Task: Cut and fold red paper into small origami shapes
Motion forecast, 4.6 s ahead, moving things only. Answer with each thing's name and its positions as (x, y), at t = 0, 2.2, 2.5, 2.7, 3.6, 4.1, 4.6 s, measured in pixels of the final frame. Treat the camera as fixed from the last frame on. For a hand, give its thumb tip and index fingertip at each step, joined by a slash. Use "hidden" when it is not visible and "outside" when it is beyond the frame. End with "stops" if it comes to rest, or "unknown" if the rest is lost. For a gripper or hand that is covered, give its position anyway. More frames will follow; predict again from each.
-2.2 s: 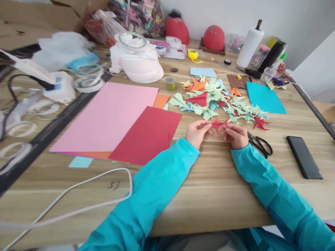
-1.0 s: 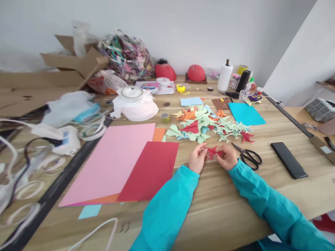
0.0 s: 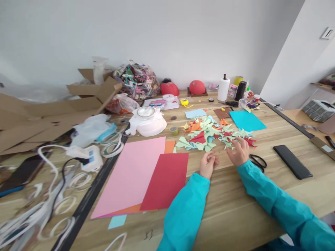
red paper sheet: (166, 181) (238, 200) (225, 175) (219, 172) (219, 172) stops
left hand: (217, 155)/(213, 153) (232, 181)/(229, 176) (219, 172)/(218, 171) (212, 164)/(209, 162) (209, 182)/(211, 179) (207, 179)/(206, 170) (216, 184)/(220, 173)
right hand: (228, 148)/(230, 143) (230, 156)/(229, 155) (230, 157)/(228, 155) (229, 159)/(231, 149) (229, 176)/(224, 168) (228, 168)/(230, 156) (228, 168)/(227, 162)

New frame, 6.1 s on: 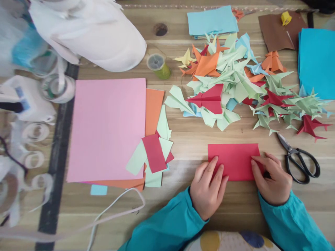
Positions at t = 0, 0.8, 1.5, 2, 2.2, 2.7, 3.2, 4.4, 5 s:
left hand: (224, 178)/(224, 167) (222, 177)/(224, 166) (222, 176)/(224, 167) (224, 176)/(225, 167) (225, 176)/(226, 168) (227, 177)/(226, 167) (227, 176)/(227, 165) (229, 170)/(226, 158) (244, 190)/(246, 173)
right hand: (253, 164)/(251, 159) (254, 162)/(251, 155) (254, 161)/(250, 154) (249, 163)/(250, 157) (249, 163)/(249, 157) (246, 164)/(249, 158) (241, 167)/(249, 158) (244, 169)/(248, 153) (249, 168)/(250, 150)

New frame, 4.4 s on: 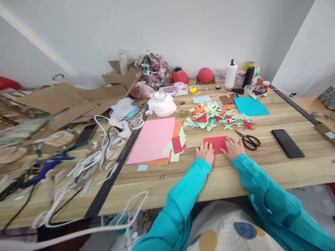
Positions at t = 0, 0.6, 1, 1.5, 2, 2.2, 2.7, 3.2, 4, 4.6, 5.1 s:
red paper sheet: (216, 144) (216, 145) (216, 145) (217, 144) (216, 145) (217, 145) (215, 143) (213, 143) (216, 146) (224, 145) (218, 148)
left hand: (214, 150)/(212, 145) (224, 160)/(223, 150) (216, 161)/(216, 153) (214, 156)/(216, 151) (212, 157)/(214, 155) (206, 159)/(209, 156) (213, 154)/(213, 155) (215, 152)/(214, 155) (217, 155)/(215, 157) (199, 153)/(198, 153) (218, 154)/(216, 155)
right hand: (221, 148)/(223, 142) (226, 150)/(224, 141) (226, 151)/(225, 141) (226, 151)/(225, 141) (229, 151)/(225, 144) (233, 149)/(227, 145) (219, 154)/(217, 151) (219, 151)/(218, 153) (219, 152)/(219, 154) (234, 146)/(232, 148) (219, 152)/(218, 154)

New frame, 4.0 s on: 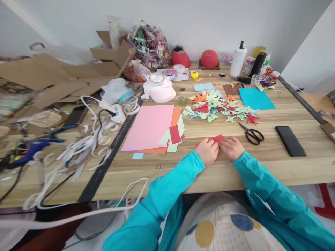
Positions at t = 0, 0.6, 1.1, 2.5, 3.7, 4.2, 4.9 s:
red paper sheet: (217, 139) (226, 138) (219, 141) (224, 131) (204, 124) (205, 124) (200, 124)
black-handled scissors: (252, 134) (252, 134) (252, 134) (252, 134) (252, 134) (244, 137) (226, 136)
left hand: (218, 149)/(215, 150) (198, 145)/(197, 145) (218, 148)/(216, 148) (194, 135)/(197, 134) (201, 121)/(201, 119) (205, 123)/(202, 120) (198, 122)/(198, 120)
right hand: (220, 146)/(219, 148) (236, 141)/(233, 142) (220, 146)/(218, 148) (239, 133)/(235, 131) (250, 125)/(251, 123) (245, 139)/(246, 135) (224, 134)/(222, 133)

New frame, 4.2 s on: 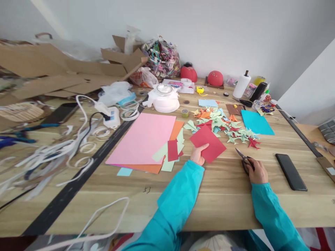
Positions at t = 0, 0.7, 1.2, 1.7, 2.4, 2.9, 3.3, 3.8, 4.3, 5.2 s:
black-handled scissors: (245, 161) (228, 162) (233, 164) (231, 165) (233, 166) (230, 166) stops
left hand: (208, 143)/(205, 138) (200, 141)/(201, 138) (199, 140)/(200, 137) (202, 141)/(202, 138) (207, 143)/(204, 138) (207, 143)/(209, 141) (204, 141)/(210, 140) (208, 142)/(205, 139) (207, 141)/(203, 138) (202, 140)/(202, 140)
right hand: (247, 165)/(248, 159) (228, 158)/(224, 155) (243, 155)/(222, 163) (239, 156)/(219, 163) (240, 155)/(217, 157) (235, 159)/(217, 155) (232, 162)/(219, 152) (231, 166)/(217, 154) (234, 162)/(216, 156) (240, 158)/(214, 155)

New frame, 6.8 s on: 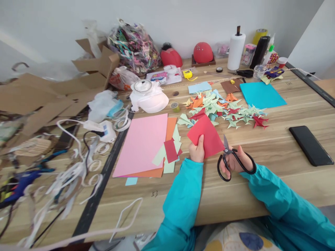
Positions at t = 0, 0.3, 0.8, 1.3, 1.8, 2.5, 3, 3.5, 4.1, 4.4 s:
red paper sheet: (206, 136) (206, 136) (204, 136) (209, 138) (206, 137) (210, 147) stops
left hand: (202, 135)/(202, 135) (202, 135)/(202, 135) (200, 134)/(201, 135) (205, 136)/(206, 138) (202, 136)/(204, 137) (205, 138)/(205, 136) (207, 137)/(206, 135) (207, 137)/(205, 135) (210, 139)/(208, 137) (207, 138)/(205, 136)
right hand: (239, 144)/(214, 146) (242, 142)/(215, 142) (242, 142)/(215, 142) (242, 142)/(216, 143) (244, 142)/(217, 140) (240, 143)/(217, 151) (239, 139)/(216, 145) (244, 138)/(217, 140) (243, 140)/(218, 142) (243, 137)/(219, 140)

